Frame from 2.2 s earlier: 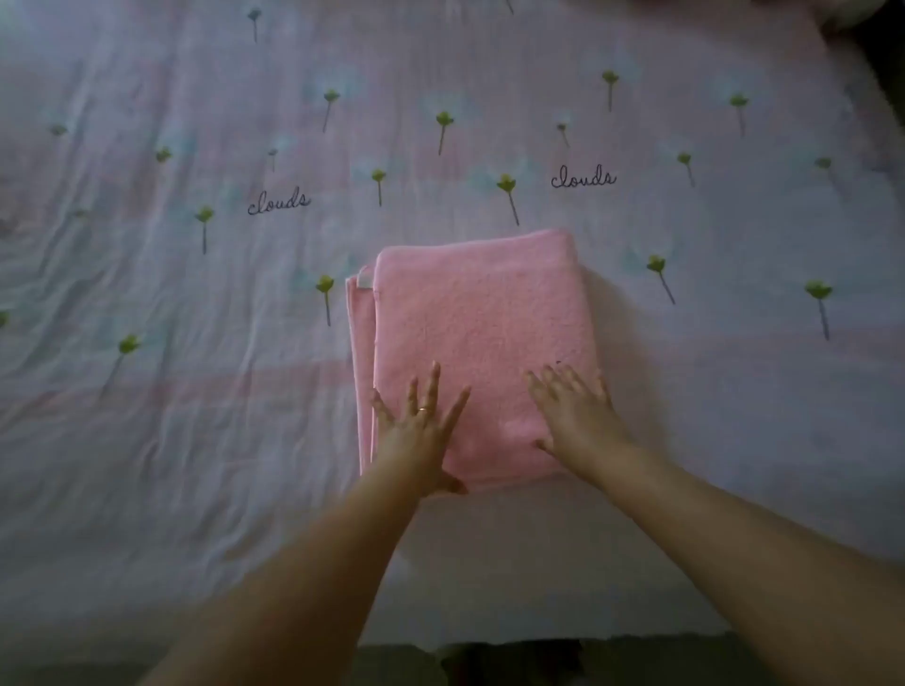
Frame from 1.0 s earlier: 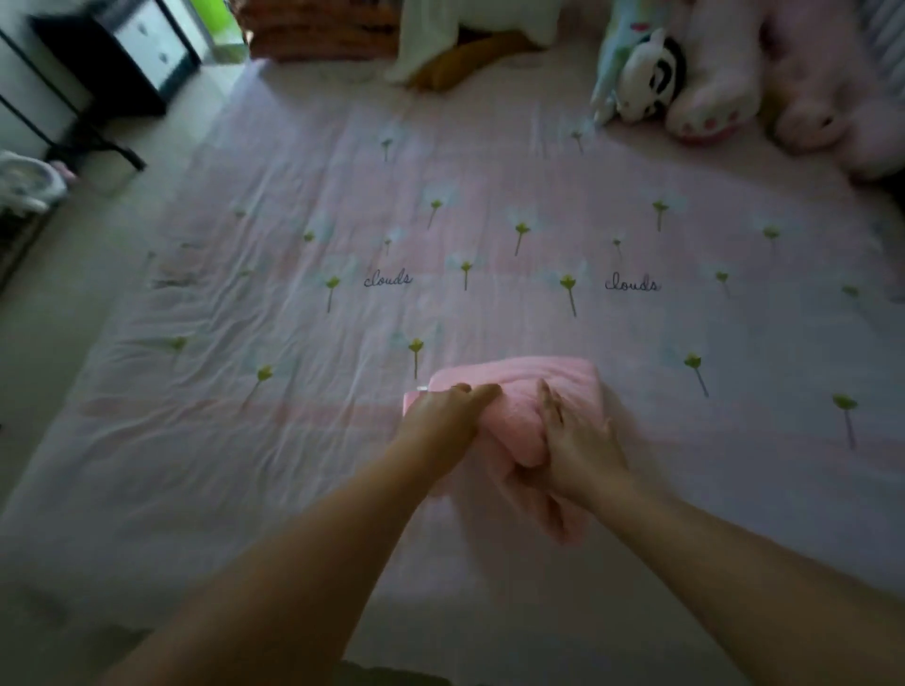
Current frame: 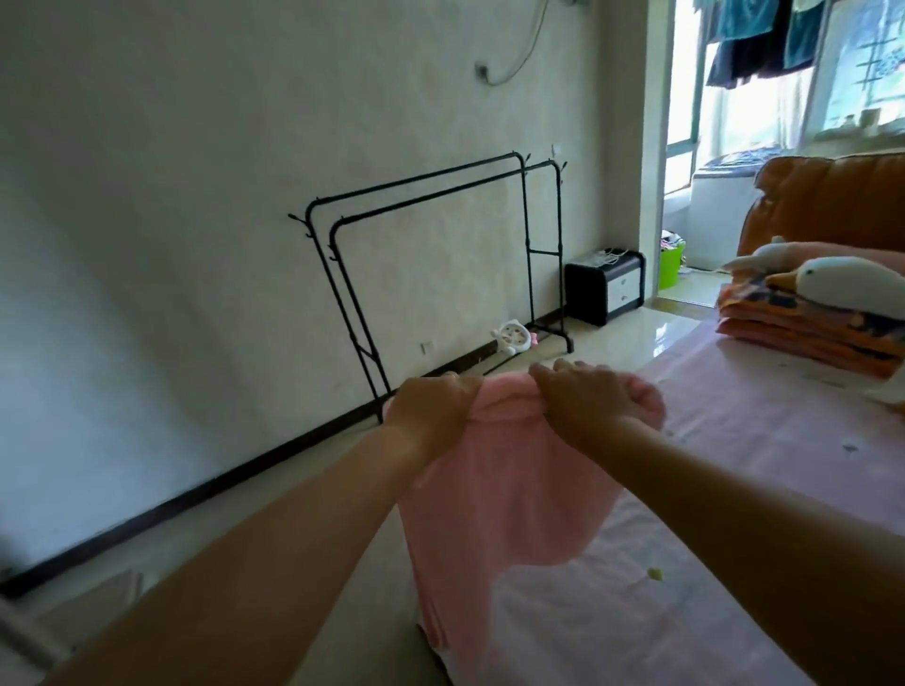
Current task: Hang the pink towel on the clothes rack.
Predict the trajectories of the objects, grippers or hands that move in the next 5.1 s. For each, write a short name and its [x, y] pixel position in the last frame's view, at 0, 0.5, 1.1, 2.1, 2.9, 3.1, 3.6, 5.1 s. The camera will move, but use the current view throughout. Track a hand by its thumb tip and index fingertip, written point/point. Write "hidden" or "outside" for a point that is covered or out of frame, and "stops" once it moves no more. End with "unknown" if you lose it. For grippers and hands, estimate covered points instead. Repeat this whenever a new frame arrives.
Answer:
pink towel: [509, 481] [370, 384] [349, 293] [322, 263] [435, 222] [450, 218] [463, 215] [458, 186]
left hand: [465, 392]/[480, 374] [318, 315]/[330, 300] [304, 242]/[312, 231] [291, 229]/[295, 220] [407, 195]/[412, 185] [435, 197]/[436, 185] [448, 174]/[450, 179] [440, 173]/[436, 171]
right hand: [551, 380]/[536, 374] [385, 298]/[380, 293] [355, 232]/[353, 228] [322, 218]/[322, 213] [433, 180]/[432, 176] [444, 174]/[441, 172] [463, 178]/[469, 154] [453, 154]/[449, 150]

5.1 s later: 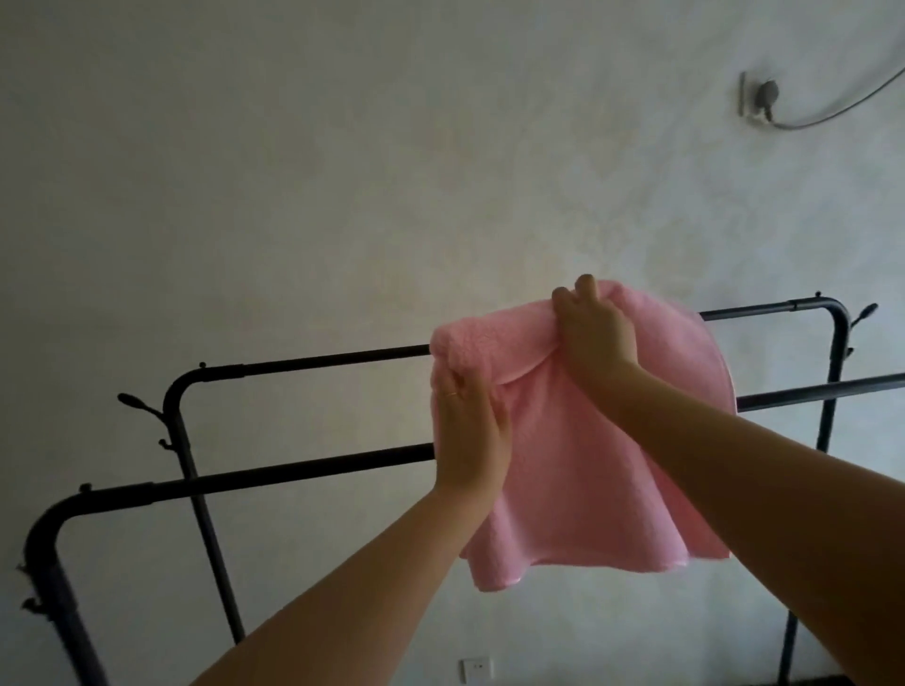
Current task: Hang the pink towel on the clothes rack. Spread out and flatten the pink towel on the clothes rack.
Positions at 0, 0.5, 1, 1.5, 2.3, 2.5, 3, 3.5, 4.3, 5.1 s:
pink towel: [577, 438] [563, 456] [588, 483] [590, 485] [592, 484] [589, 475] [568, 476] [579, 438] [559, 532] [569, 507]
left hand: [495, 393]/[481, 383] [521, 473]/[501, 387] [519, 466]/[498, 397] [504, 477]/[495, 408] [491, 450]/[484, 410] [488, 417]/[496, 411] [458, 433]/[455, 441] [475, 452]/[480, 431] [474, 465]/[482, 430] [486, 537]/[500, 504]
right hand: [582, 320]/[571, 303] [516, 399]/[531, 342] [532, 470]/[513, 400] [538, 451]/[520, 407] [538, 530]/[533, 433] [519, 546]/[541, 437] [588, 415]/[585, 393] [590, 366]/[575, 321] [584, 433]/[574, 414] [598, 477]/[588, 486]

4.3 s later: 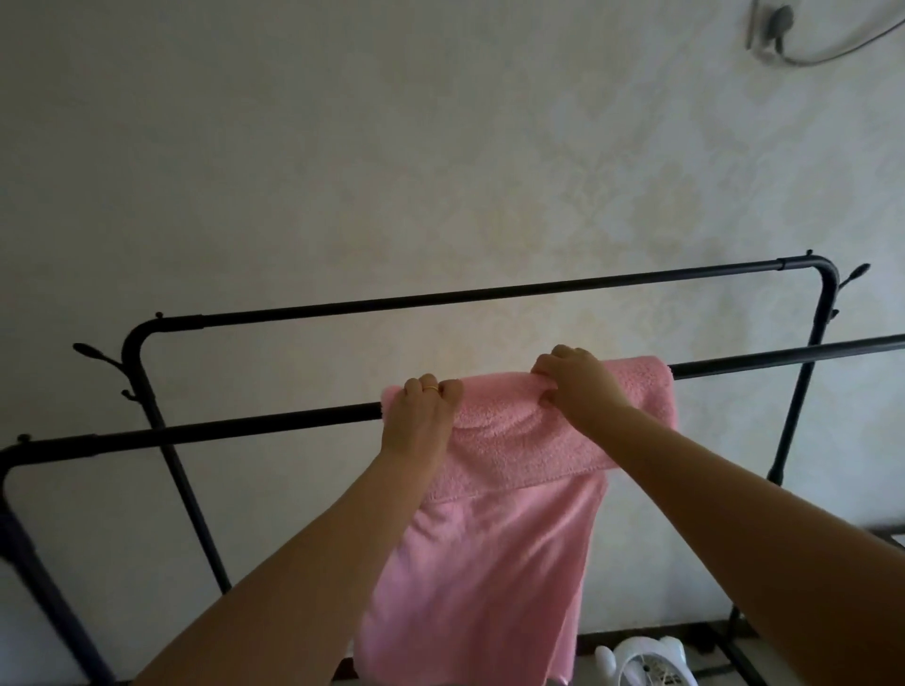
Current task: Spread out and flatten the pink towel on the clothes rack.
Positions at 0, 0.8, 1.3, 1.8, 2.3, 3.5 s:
pink towel: [509, 488] [521, 464] [510, 493] [510, 468] [545, 510] [549, 485]
left hand: [429, 421]/[439, 387] [436, 492]/[453, 460] [434, 560]/[448, 528] [495, 452]/[491, 416] [581, 382]/[579, 364] [600, 382]/[610, 365]
right hand: [543, 392]/[534, 373] [552, 436]/[543, 445] [548, 512]/[537, 509] [566, 457]/[563, 437] [635, 362]/[633, 354] [612, 384]/[606, 367]

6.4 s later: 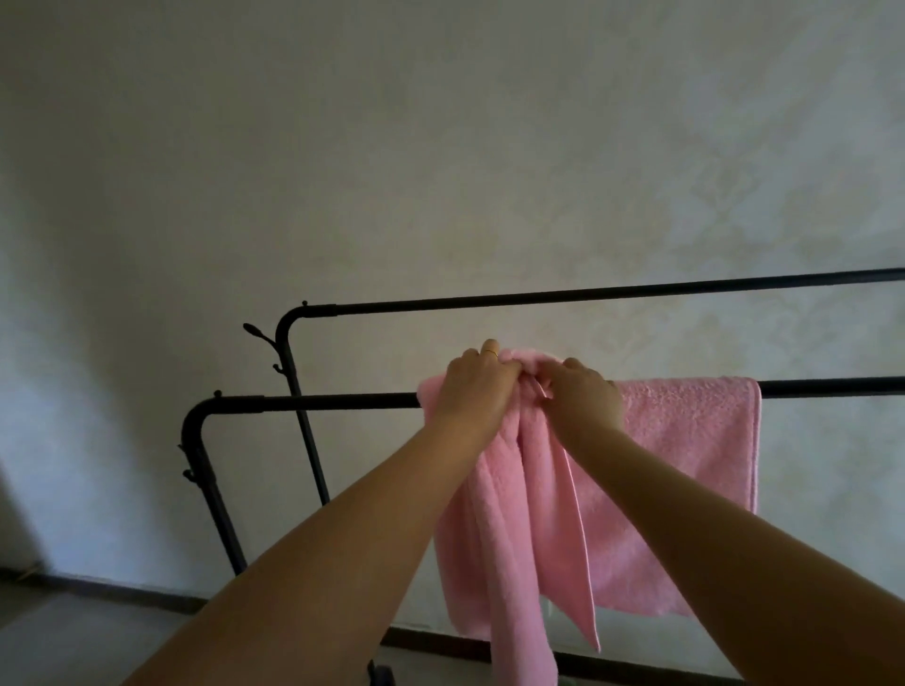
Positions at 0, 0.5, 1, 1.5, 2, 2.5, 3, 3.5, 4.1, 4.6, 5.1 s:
pink towel: [573, 488] [506, 486] [529, 492] [490, 492] [439, 499] [419, 482] [402, 497] [398, 490] [457, 493] [474, 487] [456, 492]
left hand: [508, 369]/[508, 361] [398, 386]/[408, 377] [413, 376]/[424, 363] [319, 386]/[337, 372] [255, 383]/[276, 383] [235, 380]/[249, 380] [212, 371]/[222, 368] [302, 389]/[321, 385] [400, 406]/[420, 392] [406, 408]/[417, 395] [495, 380]/[516, 359]
right hand: [543, 385]/[538, 379] [544, 382]/[543, 360] [508, 391]/[502, 393] [510, 393]/[502, 405] [463, 399]/[465, 385] [423, 405]/[434, 376] [383, 414]/[391, 390] [399, 414]/[408, 363] [512, 397]/[496, 390] [554, 395]/[535, 386] [595, 391]/[583, 374]

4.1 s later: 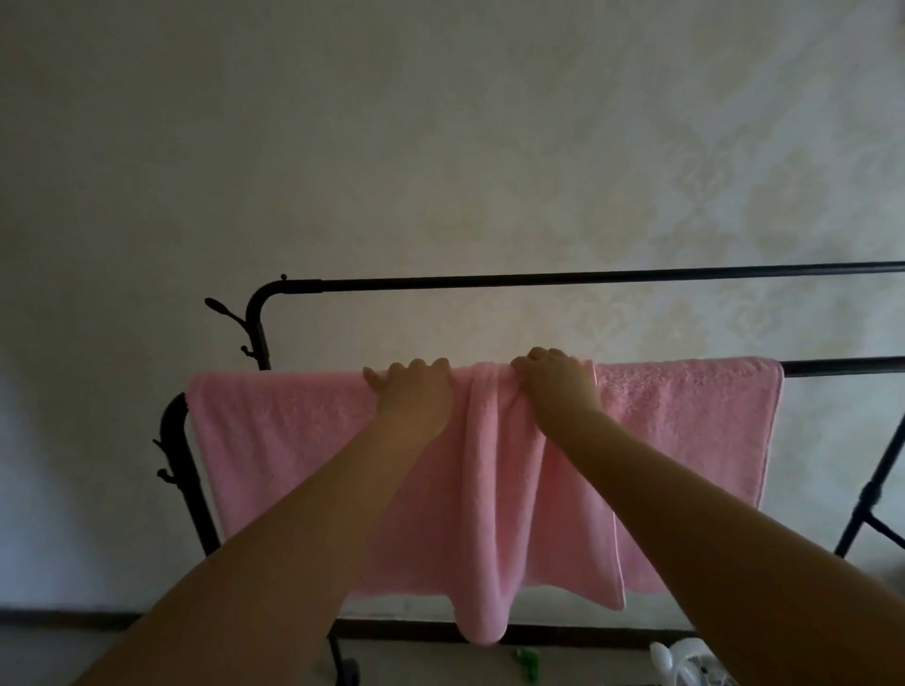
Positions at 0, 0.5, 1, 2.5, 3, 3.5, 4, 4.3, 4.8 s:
pink towel: [488, 481] [505, 474] [485, 480] [662, 468] [728, 458] [732, 466] [781, 463] [773, 467] [756, 466]
left hand: [423, 390]/[439, 376] [430, 392]/[435, 379] [527, 361]/[545, 340] [711, 366]/[720, 365] [683, 376]/[692, 366] [666, 372]/[673, 365] [641, 378]/[650, 372] [625, 378]/[631, 373] [561, 378]/[572, 371]
right hand: [543, 380]/[523, 372] [585, 377]/[563, 369] [625, 373]/[609, 355] [751, 364]/[750, 354] [860, 345]/[853, 347] [707, 363]/[708, 356] [818, 342]/[817, 346] [678, 374]/[668, 362] [694, 358]/[692, 355]

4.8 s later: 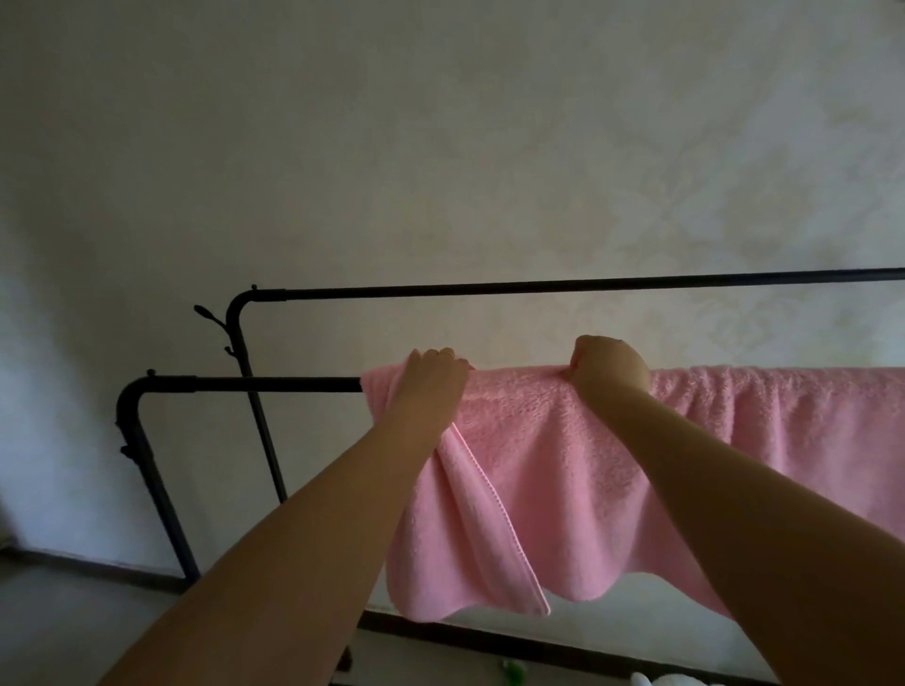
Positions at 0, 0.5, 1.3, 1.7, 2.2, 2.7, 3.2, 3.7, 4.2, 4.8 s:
pink towel: [622, 481] [528, 483] [456, 476] [381, 469] [332, 466] [283, 461] [269, 461] [247, 462] [258, 459] [287, 465]
left hand: [438, 383]/[457, 377] [395, 382]/[411, 375] [301, 384]/[320, 380] [287, 376]/[308, 373] [215, 365]/[231, 356] [179, 364]/[195, 352] [129, 359]/[143, 355] [114, 368]/[126, 364] [102, 380]/[120, 368] [146, 354]/[165, 352]
right hand: [577, 368]/[578, 366] [426, 379]/[429, 373] [430, 362]/[424, 355] [331, 375]/[329, 376] [354, 366]/[360, 370] [246, 369]/[243, 370] [290, 357]/[293, 354] [212, 361]/[218, 360] [288, 353]/[295, 350] [283, 347]/[292, 340]

